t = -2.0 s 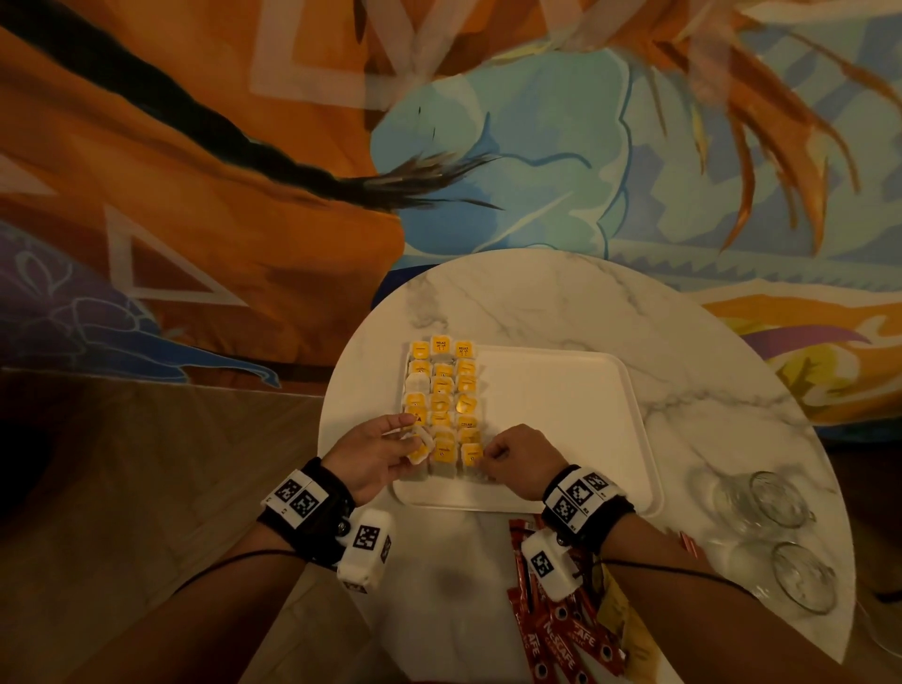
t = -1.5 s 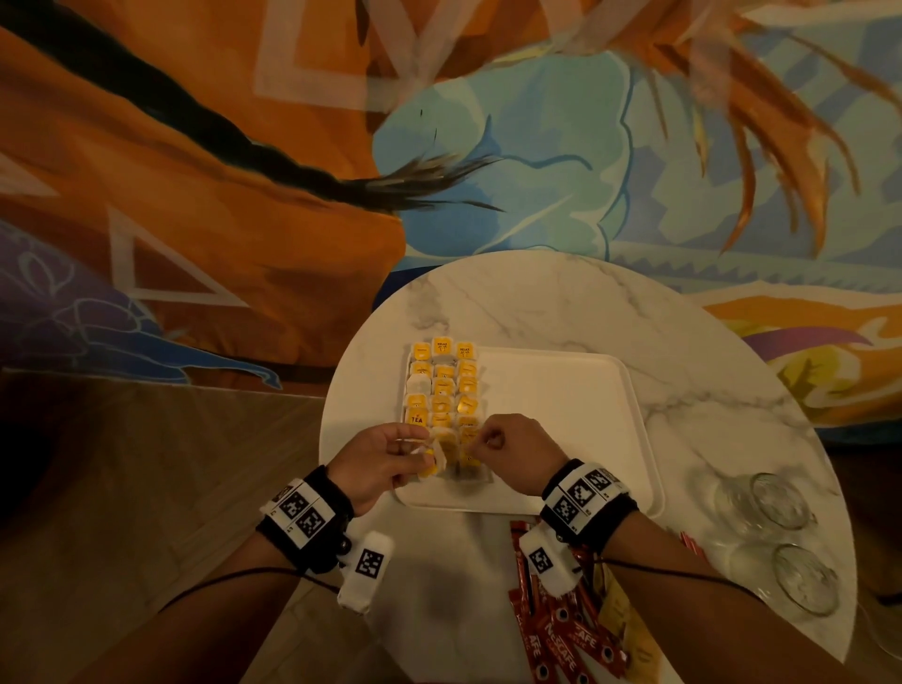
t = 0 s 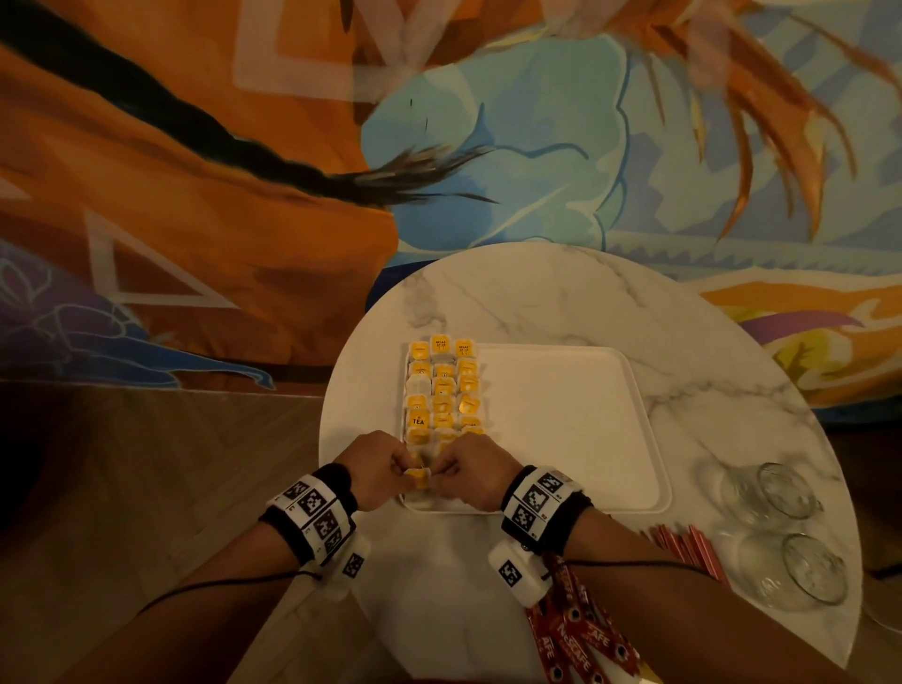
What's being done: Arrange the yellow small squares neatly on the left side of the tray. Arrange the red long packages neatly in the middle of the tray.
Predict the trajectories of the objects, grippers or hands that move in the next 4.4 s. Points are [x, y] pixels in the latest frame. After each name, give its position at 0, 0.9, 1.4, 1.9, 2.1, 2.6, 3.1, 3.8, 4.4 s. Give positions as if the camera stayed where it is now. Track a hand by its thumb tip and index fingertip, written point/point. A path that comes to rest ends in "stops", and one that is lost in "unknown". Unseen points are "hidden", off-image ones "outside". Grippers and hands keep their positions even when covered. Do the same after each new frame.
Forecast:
red Nescafe sachet: hidden hidden hidden hidden hidden hidden hidden [554, 511] [539, 463]
bunch of red Nescafe sachets: [575, 632] [575, 632] [575, 632] [565, 617] [562, 617] [573, 608] [573, 596] [560, 597] [560, 597]
left hand: [424, 480]/[409, 488] [513, 521]/[503, 498] [566, 569]/[566, 540] [547, 611]/[550, 536] [551, 633]/[562, 532] [567, 612]/[552, 551] [558, 572]/[544, 554] [553, 530]/[548, 538] [516, 466]/[514, 474]
right hand: [437, 482]/[436, 489] [570, 459]/[568, 451] [589, 551]/[577, 534] [584, 565]/[562, 533] [579, 580]/[563, 557] [577, 589]/[570, 554] [581, 553]/[572, 549] [574, 510]/[564, 487] [570, 458]/[570, 460]

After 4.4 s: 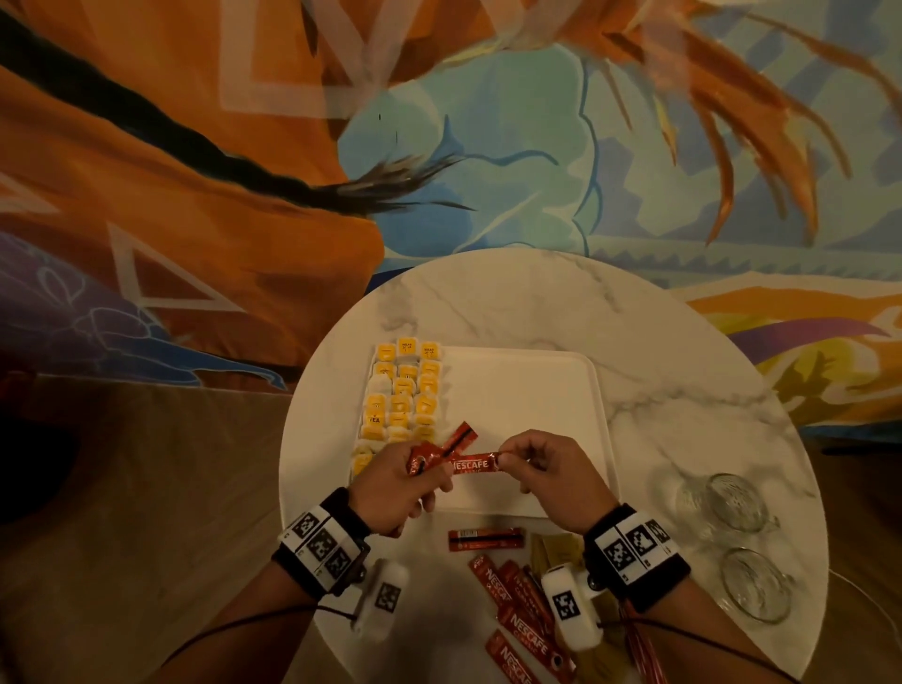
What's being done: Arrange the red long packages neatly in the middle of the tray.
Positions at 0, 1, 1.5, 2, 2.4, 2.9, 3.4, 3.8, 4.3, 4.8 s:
red Nescafe sachet: [471, 463] [469, 357] stops
red Nescafe sachet: [454, 443] [415, 408] [434, 412] [443, 411] [451, 410] [471, 365] [469, 368] stops
red Nescafe sachet: hidden hidden hidden hidden hidden hidden [420, 449] [427, 444] [440, 429] [447, 416]
left hand: [448, 464]/[449, 472] [394, 418]/[401, 413] [405, 418]/[408, 411] [422, 416]/[422, 411] [420, 411]/[418, 406] [421, 419]/[427, 420] [416, 451]/[433, 425] [427, 440]/[436, 427] [435, 417]/[444, 426] [426, 406]/[429, 417]
right hand: [502, 458]/[500, 460] [489, 355]/[496, 359] [480, 349]/[489, 361] [471, 399]/[467, 415] [482, 403]/[478, 400] [499, 361]/[501, 363] [489, 365]/[493, 369] [480, 358]/[495, 362] [448, 410]/[448, 417] [474, 410]/[464, 405]

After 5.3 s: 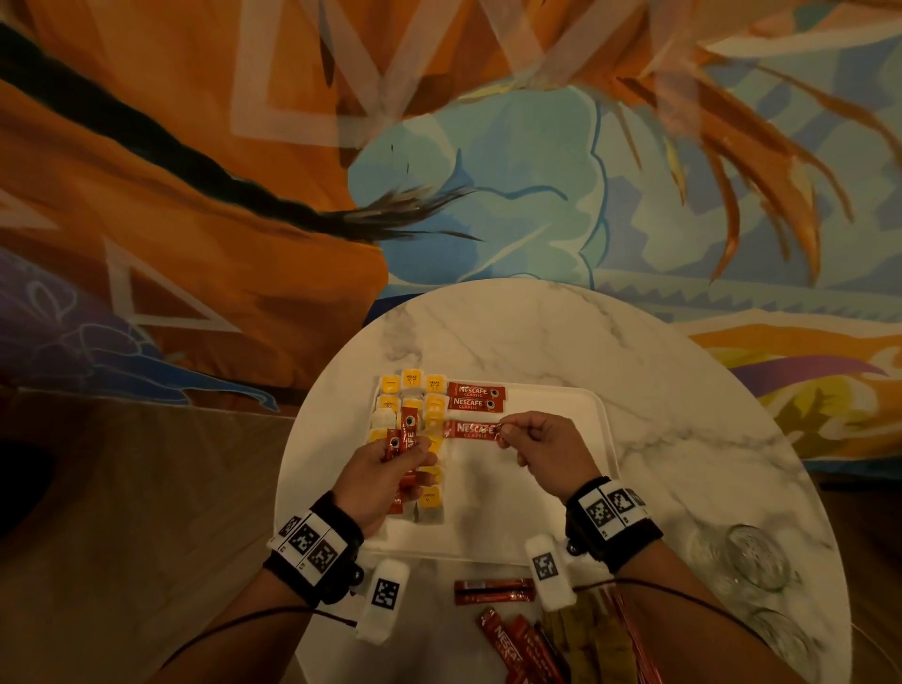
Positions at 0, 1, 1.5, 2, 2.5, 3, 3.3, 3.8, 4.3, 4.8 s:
red Nescafe sachet: [410, 436] [436, 445] [448, 447] [476, 416] [475, 428] stops
red Nescafe sachet: [393, 448] [398, 459] [409, 453] [402, 457] [411, 456] [445, 454] [459, 456] [474, 442] stops
left hand: [427, 442]/[429, 445] [424, 463]/[431, 467] [439, 460]/[440, 463] [427, 449]/[432, 453] [422, 470]/[430, 462] [432, 464]/[439, 472] [450, 470]/[450, 481] [449, 504]/[452, 504] [471, 550]/[470, 528] [510, 604]/[505, 586]
right hand: [508, 429]/[500, 430] [492, 407]/[511, 407] [462, 421]/[458, 428] [503, 416]/[503, 413] [489, 427]/[497, 427] [473, 420]/[474, 439] [491, 445]/[486, 444] [498, 440]/[504, 444] [494, 450]/[507, 453] [531, 630]/[553, 627]

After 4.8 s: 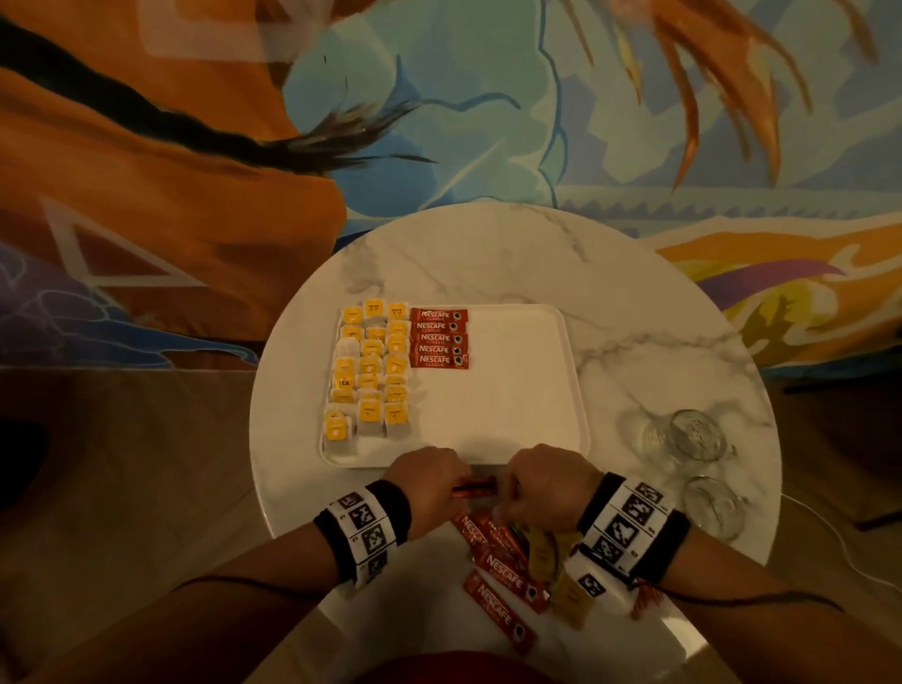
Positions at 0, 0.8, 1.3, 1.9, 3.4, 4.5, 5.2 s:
bunch of red Nescafe sachets: [499, 557] [499, 557] [499, 557] [489, 568] [422, 473] [400, 430] [382, 384]
left hand: [473, 496]/[470, 483] [427, 483]/[431, 493] [476, 509]/[470, 474] [464, 540]/[461, 530] [425, 499]/[430, 492] [420, 428]/[424, 431] [398, 378]/[404, 373]
right hand: [491, 513]/[513, 511] [480, 516]/[512, 519] [468, 478]/[474, 491] [481, 572]/[504, 550] [474, 521]/[489, 521] [440, 416]/[448, 425] [414, 406]/[409, 404]

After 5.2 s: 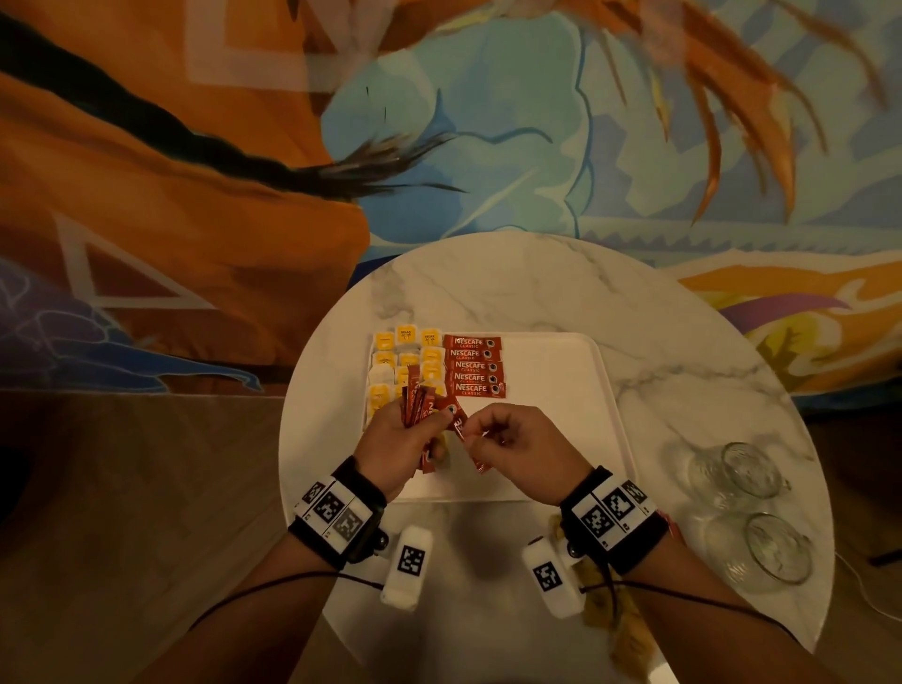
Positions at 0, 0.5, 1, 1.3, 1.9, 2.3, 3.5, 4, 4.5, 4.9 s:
red Nescafe sachet: [451, 416] [471, 423] [471, 444] [479, 418] [475, 402] [476, 399] [484, 399] stops
red Nescafe sachet: hidden hidden hidden hidden [434, 415] [446, 423] [477, 460] [480, 432] [484, 417] [482, 412]
bunch of red Nescafe sachets: [419, 413] [434, 413] [441, 420] [424, 397] [414, 426] [418, 435] [432, 429] [428, 442] [421, 447] [419, 444]
left hand: [449, 408]/[453, 403] [466, 424]/[462, 425] [464, 433]/[468, 428] [450, 398]/[449, 406] [430, 427]/[444, 420] [436, 431]/[443, 427] [459, 442]/[460, 433] [454, 444]/[456, 440] [438, 458]/[447, 445] [440, 452]/[447, 445]
right hand: [468, 439]/[463, 436] [476, 446]/[489, 431] [493, 429]/[486, 428] [507, 418]/[500, 414] [494, 400]/[498, 397] [497, 393]/[511, 390] [471, 447]/[470, 447] [502, 428]/[495, 424] [497, 414]/[502, 411] [496, 406]/[506, 408]

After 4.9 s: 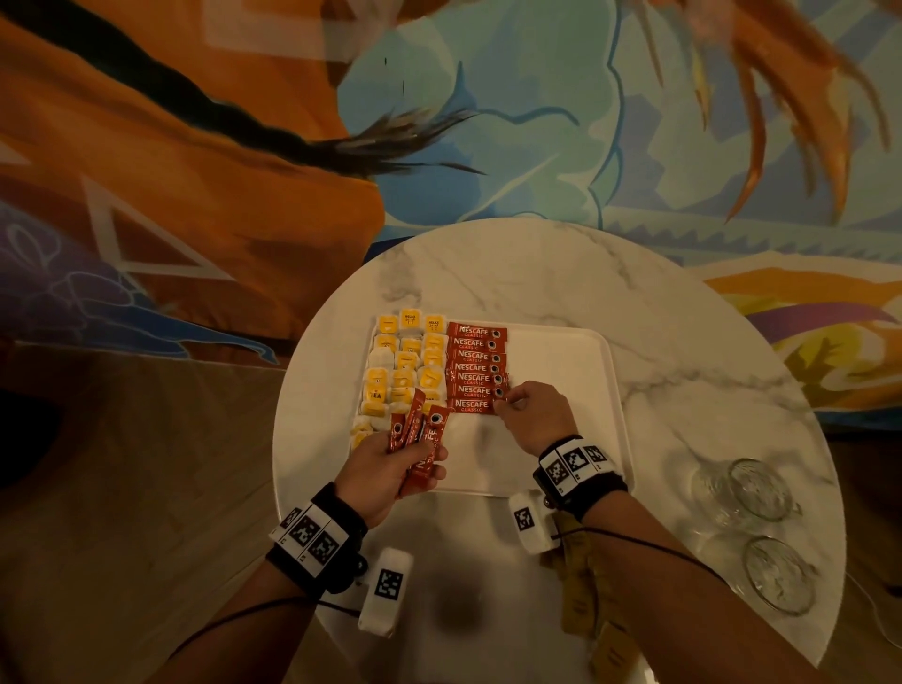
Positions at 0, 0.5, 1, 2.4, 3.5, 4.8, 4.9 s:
yellow square tea bag: [430, 434] [430, 434] [430, 434] [430, 434] hidden [464, 446] [456, 446]
red Nescafe sachet: [430, 440] [444, 442] [460, 450] [475, 417] hidden [476, 416] [476, 416]
red Nescafe sachet: hidden hidden hidden [424, 415] [459, 423] [497, 431] [488, 432]
left hand: [430, 442]/[439, 435] [441, 443]/[441, 438] [444, 436]/[443, 441] [400, 406]/[421, 439] [460, 459]/[460, 442] [431, 434]/[430, 446] [430, 434]/[430, 445]
right hand: [495, 399]/[505, 402] [483, 395]/[484, 404] [484, 435]/[479, 428] [496, 406]/[504, 412] [462, 440]/[468, 445] [522, 428]/[514, 427] [511, 428]/[505, 427]

